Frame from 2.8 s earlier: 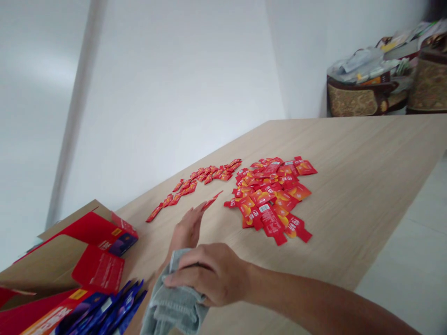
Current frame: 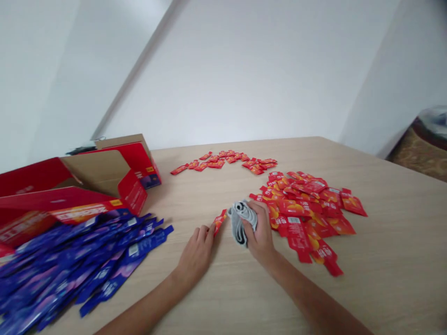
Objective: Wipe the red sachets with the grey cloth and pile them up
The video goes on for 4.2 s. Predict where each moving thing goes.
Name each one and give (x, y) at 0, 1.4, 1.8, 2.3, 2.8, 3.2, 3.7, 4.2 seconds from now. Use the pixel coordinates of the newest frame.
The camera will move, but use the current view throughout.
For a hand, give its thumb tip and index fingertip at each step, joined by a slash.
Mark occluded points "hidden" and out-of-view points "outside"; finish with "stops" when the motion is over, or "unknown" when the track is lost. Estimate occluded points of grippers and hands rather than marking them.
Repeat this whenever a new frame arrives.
grey cloth: (241, 221) (207, 263) (199, 280) (198, 276) (196, 277) (210, 240) (212, 236) (210, 246)
red sachet: (219, 221) (217, 280) (223, 263) (224, 262) (223, 262) (223, 270) (222, 271) (222, 274)
left hand: (207, 242)/(218, 229) outside/(207, 300) outside/(208, 309) outside/(206, 306) outside/(208, 304) outside/(208, 301) stops
right hand: (245, 219)/(245, 206) (209, 260)/(200, 252) (204, 272)/(196, 262) (203, 268)/(194, 258) (204, 268)/(193, 260) (211, 237)/(205, 227) (215, 232)/(209, 225) (210, 243)/(206, 235)

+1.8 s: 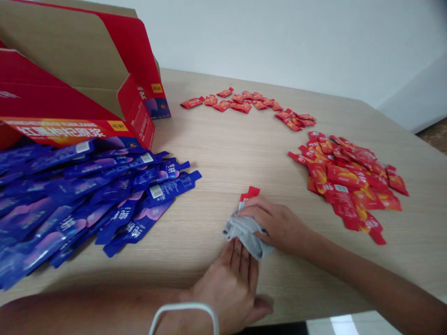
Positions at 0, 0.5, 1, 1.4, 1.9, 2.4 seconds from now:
grey cloth: (246, 232) (246, 228) (239, 228) (257, 194) (252, 188) (248, 199)
left hand: (274, 312)/(254, 256) (272, 308)/(251, 253) (270, 304)/(253, 252) (272, 306)/(255, 250) stops
right hand: (250, 224)/(239, 213) (250, 221)/(239, 209) (247, 220)/(234, 210) (257, 191)/(250, 179) (256, 185)/(248, 177) (248, 195)/(241, 186)

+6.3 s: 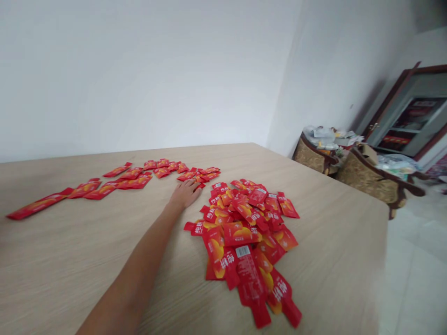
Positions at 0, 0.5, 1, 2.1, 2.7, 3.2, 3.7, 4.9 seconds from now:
grey cloth: hidden hidden outside outside hidden (95, 315) outside outside
red sachet: (195, 181) (183, 197) hidden outside outside outside outside outside
left hand: (201, 191)/(200, 184) (191, 205)/(186, 199) unknown

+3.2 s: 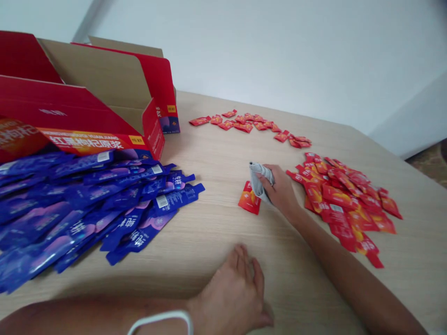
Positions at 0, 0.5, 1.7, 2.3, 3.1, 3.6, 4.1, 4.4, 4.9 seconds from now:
grey cloth: (261, 180) (253, 208) (251, 247) (254, 220) (254, 225) (257, 218) (272, 201) (290, 213) (304, 217)
red sachet: (250, 197) (253, 225) (252, 223) (253, 234) (253, 233) (253, 232) (254, 225) (261, 224) (259, 212)
left hand: (274, 321)/(255, 262) (266, 291)/(258, 245) (265, 293)/(249, 260) (267, 292)/(252, 252) (265, 294)/(251, 256) (267, 294)/(252, 254) (265, 287)/(255, 251) (264, 253)/(266, 221) (262, 220)/(263, 215)
right hand: (258, 179)/(257, 171) (249, 204)/(248, 196) (256, 238)/(244, 228) (256, 217)/(247, 209) (259, 220)/(248, 209) (260, 215)/(249, 203) (273, 197)/(267, 184) (290, 214)/(285, 196) (302, 215)/(301, 194)

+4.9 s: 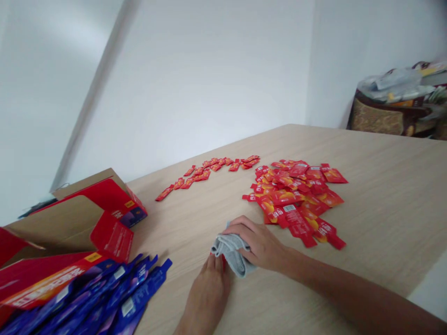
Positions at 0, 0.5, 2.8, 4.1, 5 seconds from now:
grey cloth: (233, 252) (235, 267) (236, 235) (239, 240) (210, 306)
red sachet: (202, 177) (202, 177) (212, 180) (222, 287) (220, 290)
right hand: (233, 251)/(223, 233) (239, 267)/(231, 247) (238, 240)/(232, 222) (238, 235)/(231, 226) (215, 300)/(202, 290)

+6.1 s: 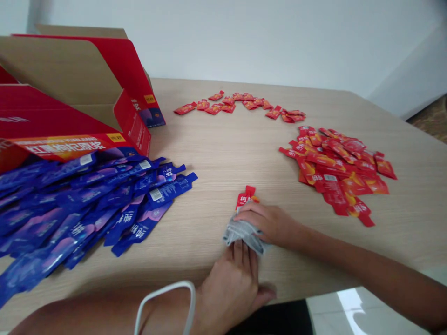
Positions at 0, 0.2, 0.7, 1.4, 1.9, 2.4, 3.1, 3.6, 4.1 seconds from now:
grey cloth: (244, 234) (248, 190) (247, 193) (246, 189) (242, 205) (239, 233) (269, 194) (286, 198) (338, 213)
red sachet: (245, 213) (245, 215) (245, 216) (246, 214) (245, 218) (246, 211) (250, 211) (245, 204) (295, 141)
left hand: (272, 293)/(250, 249) (275, 292)/(252, 243) (276, 292)/(252, 243) (275, 291)/(252, 242) (275, 290)/(252, 242) (274, 292)/(249, 250) (257, 229)/(251, 212) (253, 204)/(251, 199) (298, 142)/(302, 139)
right hand: (248, 226)/(235, 220) (250, 189)/(242, 181) (249, 192)/(240, 184) (249, 187)/(240, 179) (245, 203)/(236, 194) (245, 225)/(232, 219) (272, 197)/(265, 176) (286, 200)/(285, 176) (339, 215)/(332, 201)

